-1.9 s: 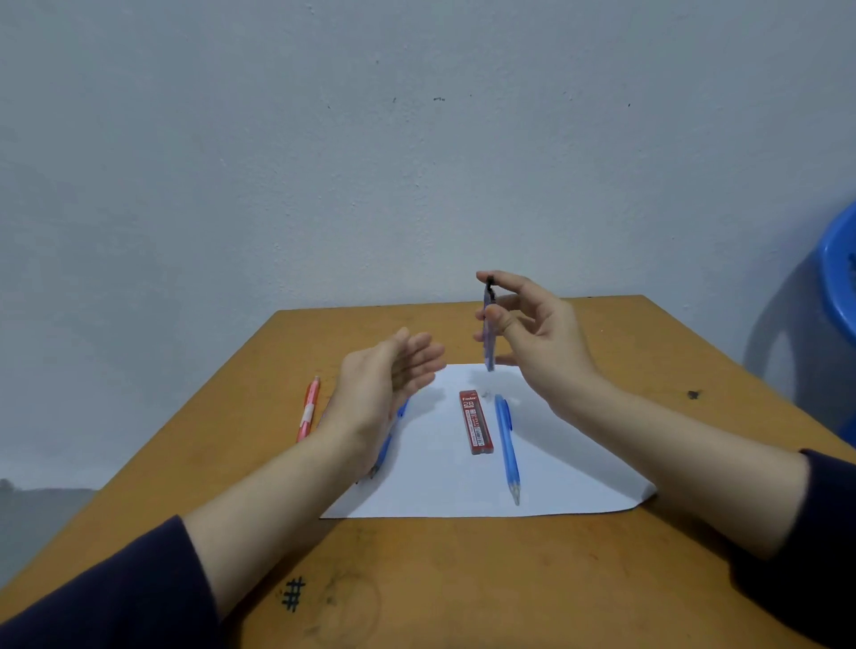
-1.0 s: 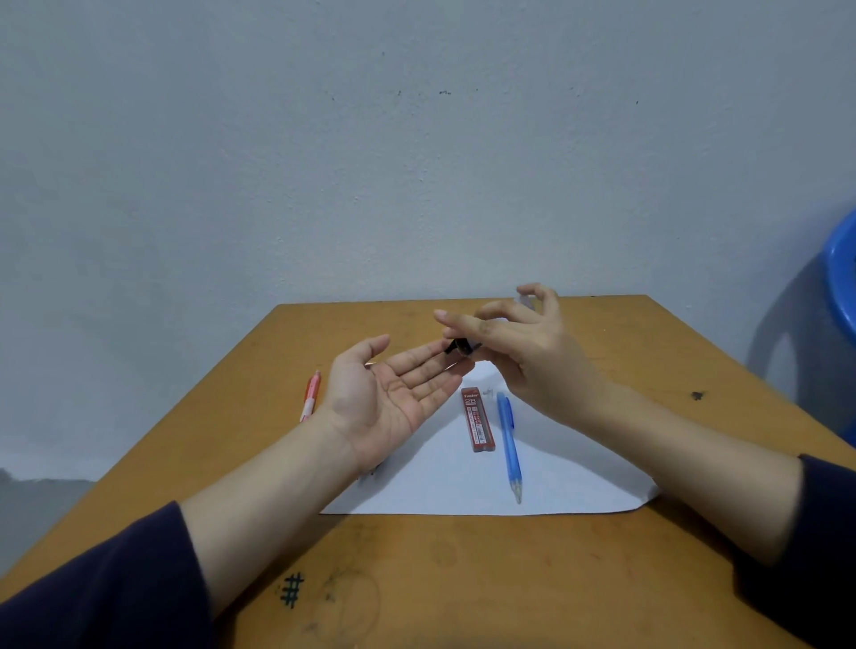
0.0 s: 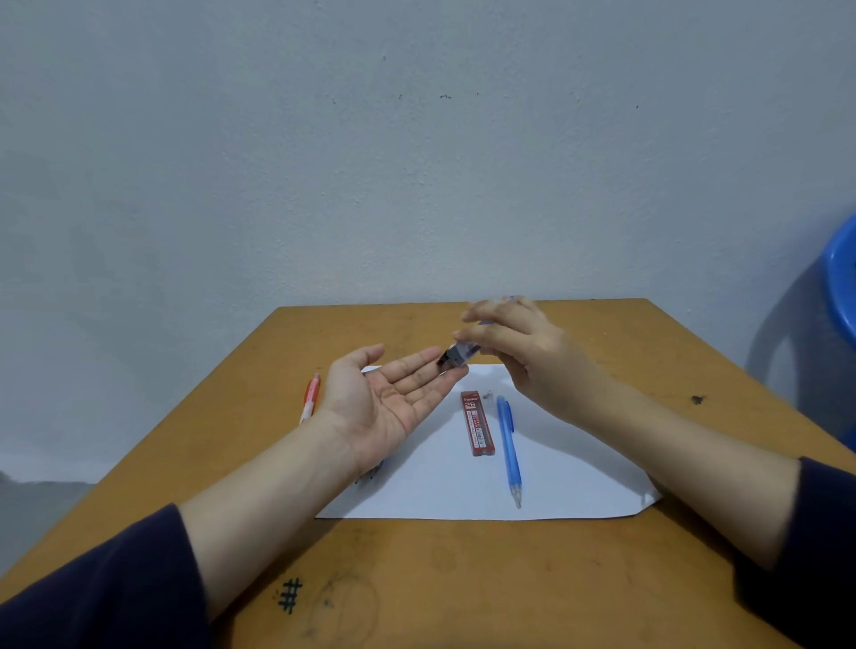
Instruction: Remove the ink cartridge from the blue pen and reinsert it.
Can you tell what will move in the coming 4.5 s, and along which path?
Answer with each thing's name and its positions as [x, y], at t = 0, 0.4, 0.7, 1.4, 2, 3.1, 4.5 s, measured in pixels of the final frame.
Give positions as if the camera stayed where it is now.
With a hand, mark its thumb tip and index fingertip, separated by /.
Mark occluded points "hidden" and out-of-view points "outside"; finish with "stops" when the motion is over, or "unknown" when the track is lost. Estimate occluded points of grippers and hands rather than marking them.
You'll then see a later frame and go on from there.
blue pencil lead case: [472, 341] [468, 347] [471, 341] [470, 338] [459, 338] [489, 327] [456, 365]
left hand: [393, 347]/[447, 360] [395, 345]/[448, 359] [396, 344]/[450, 357] [435, 361]/[452, 357] [439, 356]/[442, 351] [387, 319]/[392, 310] [396, 324]/[399, 313]
right hand: [489, 337]/[463, 329] [501, 335]/[458, 322] [503, 333]/[456, 325] [509, 329]/[462, 306] [496, 334]/[454, 311] [485, 340]/[472, 289] [454, 363]/[441, 319]

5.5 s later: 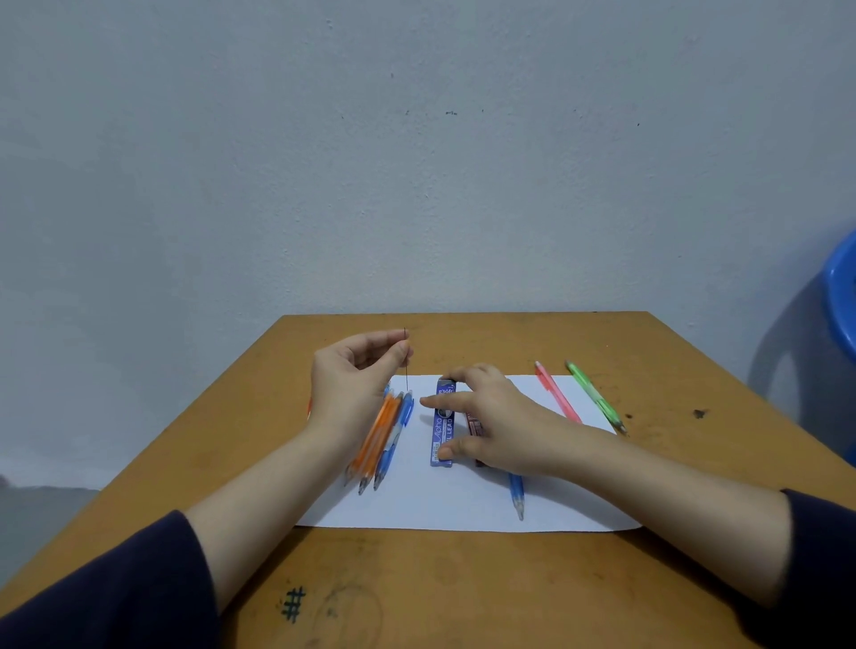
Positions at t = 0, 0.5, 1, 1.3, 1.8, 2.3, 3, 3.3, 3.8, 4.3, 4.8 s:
thin pencil lead: [407, 360] [409, 364] [408, 361] [411, 366] [412, 365] [412, 357] [411, 346] [413, 344] [412, 340] [418, 341] [418, 343]
blue mechanical pencil: [515, 484] [515, 484] [515, 484] [515, 484] [516, 467] [507, 427] [482, 414] [482, 412] [478, 413] [471, 412] [468, 415]
left hand: [405, 340]/[409, 328] [407, 346]/[411, 334] [408, 346]/[409, 320] [407, 344]/[407, 323] [405, 341]/[405, 323] [400, 332]/[394, 316] [393, 325]/[384, 308] [395, 323]/[384, 307] [395, 321]/[384, 306] [406, 328]/[395, 310] [408, 330]/[399, 311]
right hand: [430, 443]/[415, 386] [432, 440]/[408, 400] [432, 441]/[413, 401] [452, 384]/[434, 356] [498, 435]/[503, 399] [468, 389]/[450, 364] [445, 386]/[422, 350] stops

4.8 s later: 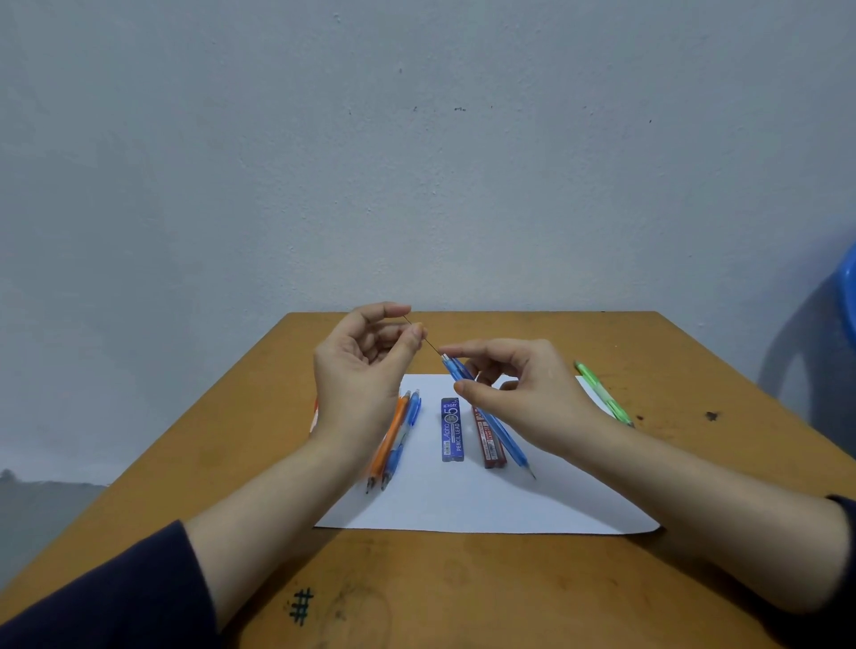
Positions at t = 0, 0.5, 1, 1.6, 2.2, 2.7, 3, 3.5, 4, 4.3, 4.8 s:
blue mechanical pencil: [490, 418] [487, 414] [484, 405] [454, 399] [420, 379] [434, 378] [437, 387] hidden hidden hidden hidden
small white pencil eraser: [499, 410] [499, 410] [499, 410] [499, 410] [499, 410] [501, 406] [493, 374] [475, 353] [470, 362] stops
left hand: [418, 328]/[409, 309] [433, 339]/[434, 329] [443, 345]/[448, 322] [440, 336]/[440, 316] [429, 331]/[443, 313] [441, 343]/[453, 330] [450, 350]/[456, 338] [465, 368]/[467, 357] [468, 371]/[468, 360] stops
right hand: [456, 382]/[435, 347] [454, 381]/[443, 329] [455, 372]/[455, 320] [445, 386]/[459, 329] [505, 385]/[489, 381] [506, 397]/[500, 401] [500, 366]/[490, 371] [487, 342]/[477, 341] [486, 349]/[476, 349] stops

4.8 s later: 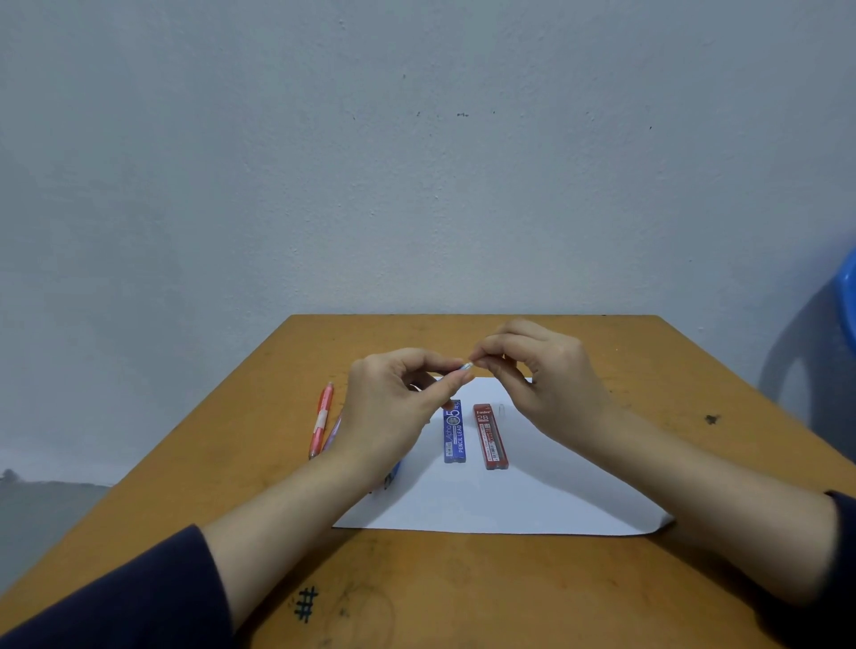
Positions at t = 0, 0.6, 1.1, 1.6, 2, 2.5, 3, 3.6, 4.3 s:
clear pencil cap: [503, 408] [503, 408] [503, 408] [503, 408] [503, 408] [503, 408] [498, 406] [488, 382] [482, 366]
right hand: [482, 351]/[476, 353] [481, 361]/[469, 358] [475, 360]/[466, 354] [474, 360]/[471, 351] [478, 367]/[466, 360] [496, 361]/[485, 350] [496, 415]/[491, 399] [488, 383]/[483, 375] [484, 373]/[475, 358]

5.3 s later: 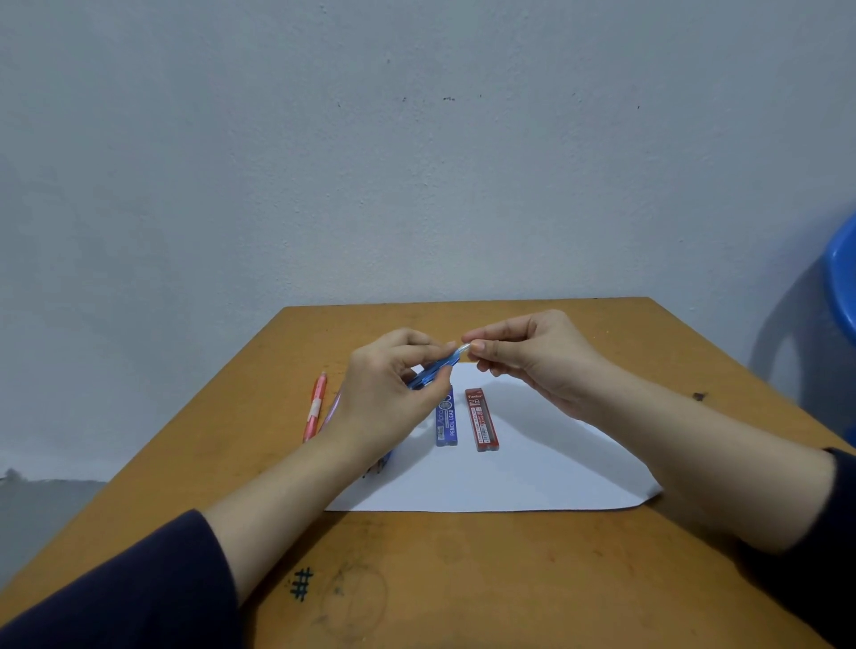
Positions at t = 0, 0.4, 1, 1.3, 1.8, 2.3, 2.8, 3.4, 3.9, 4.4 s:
blue mechanical pencil: [421, 379] [419, 379] [420, 377] [419, 377] [417, 376] [415, 375] [418, 378] [508, 351] [536, 367] [537, 369]
clear pencil cap: [468, 345] [469, 345] [468, 344] [470, 344] [474, 336] [469, 339] [468, 339] [537, 307] [566, 297] [564, 305]
left hand: [444, 365]/[454, 343] [447, 365]/[454, 348] [449, 365]/[452, 350] [450, 365]/[448, 357] [450, 362]/[450, 353] [452, 360]/[450, 351] [452, 358]/[456, 342] [455, 361]/[491, 400] [485, 372]/[537, 443] [485, 371]/[544, 445]
right hand: [470, 352]/[463, 343] [471, 349]/[464, 344] [467, 336]/[468, 350] [465, 331]/[468, 356] [479, 322]/[471, 343] [473, 334]/[471, 343] [470, 339]/[465, 345] [528, 310]/[518, 305] [550, 291]/[568, 315] [552, 302]/[569, 321]

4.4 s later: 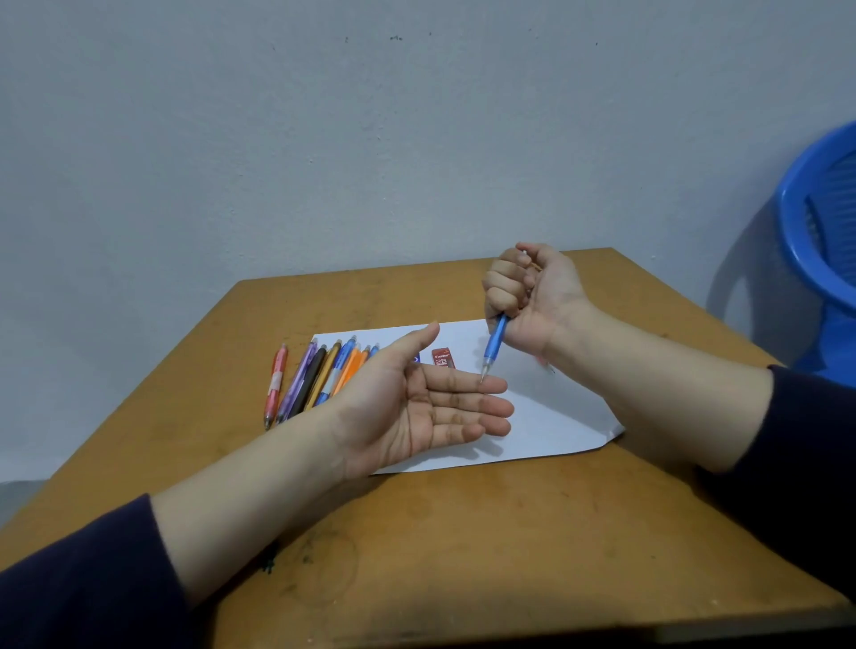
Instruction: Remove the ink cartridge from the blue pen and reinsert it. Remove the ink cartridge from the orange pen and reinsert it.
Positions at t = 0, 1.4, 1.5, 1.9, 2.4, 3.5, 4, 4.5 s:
blue mechanical pencil: [500, 322] [478, 318] [468, 322] [450, 307] [507, 328] hidden [520, 338] [520, 338]
clear pencil cap: [523, 252] [490, 244] [475, 247] [445, 238] [485, 287] hidden [497, 307] [497, 307]
left hand: [445, 327]/[508, 396] [464, 360]/[477, 364] [460, 361]/[471, 352] [439, 346]/[445, 326] [437, 372]/[423, 334] [424, 352]/[416, 319] [375, 356]/[368, 354] [386, 361]/[380, 333]
right hand: [513, 252]/[530, 270] [490, 230]/[477, 256] [474, 240]/[447, 250] [438, 283]/[421, 272] [487, 317]/[489, 311] [477, 309]/[454, 304] [406, 386]/[397, 342] [405, 387]/[396, 345]

